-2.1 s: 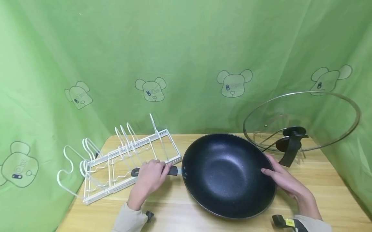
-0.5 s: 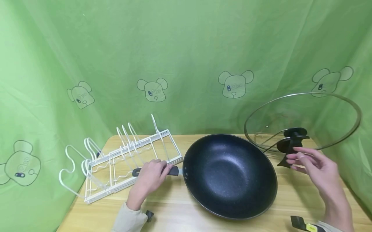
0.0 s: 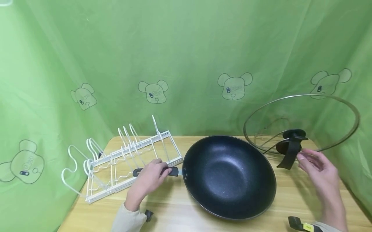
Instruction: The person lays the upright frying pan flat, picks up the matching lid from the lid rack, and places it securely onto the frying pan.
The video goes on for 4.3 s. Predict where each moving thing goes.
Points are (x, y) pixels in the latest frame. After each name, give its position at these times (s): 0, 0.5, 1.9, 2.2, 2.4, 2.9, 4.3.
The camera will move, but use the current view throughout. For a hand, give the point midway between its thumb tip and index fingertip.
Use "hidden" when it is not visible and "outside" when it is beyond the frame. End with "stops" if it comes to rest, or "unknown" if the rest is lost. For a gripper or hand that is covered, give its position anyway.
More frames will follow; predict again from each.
left hand: (178, 170) (179, 170) (236, 151) (245, 150) (251, 148) (267, 147) (281, 147)
right hand: (307, 154) (300, 153) (295, 150) stops

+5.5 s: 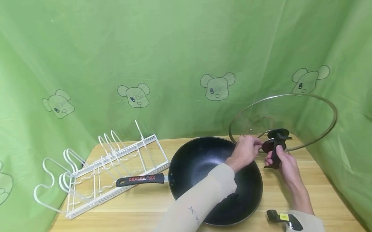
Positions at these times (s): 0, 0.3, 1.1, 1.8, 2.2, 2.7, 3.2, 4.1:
glass lid with black handle: (282, 124) (283, 124) (283, 124) (283, 123) (285, 122) (296, 121) (310, 114) (328, 103)
right hand: (280, 151) (281, 150) (281, 150) (281, 150) (284, 149) (293, 148) (302, 146) (322, 146)

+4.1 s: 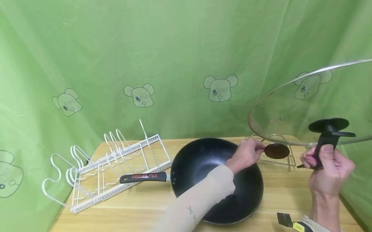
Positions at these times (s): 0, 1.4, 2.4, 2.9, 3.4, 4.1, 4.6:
glass lid with black handle: (328, 105) (318, 115) (295, 124) (283, 128) (269, 134) (264, 135) (262, 137)
left hand: (271, 149) (232, 149) (186, 154) (172, 160) (164, 167) (165, 174) (165, 174)
right hand: (323, 148) (333, 159) (317, 158) (309, 155) (300, 154) (296, 154) (294, 154)

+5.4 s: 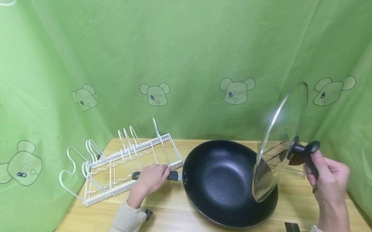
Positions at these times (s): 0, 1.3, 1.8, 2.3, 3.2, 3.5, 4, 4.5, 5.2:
glass lid with black handle: (281, 143) (271, 148) (262, 151) (253, 155) (240, 165) (236, 168) (235, 173) (232, 177) (230, 180)
right hand: (318, 162) (311, 158) (300, 151) (285, 145) (259, 147) (253, 149) (254, 153) (252, 156) (248, 160)

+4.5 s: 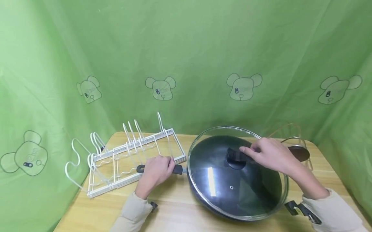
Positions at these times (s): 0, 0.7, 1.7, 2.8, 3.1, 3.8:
right hand: (258, 153) (254, 156) (251, 158) stops

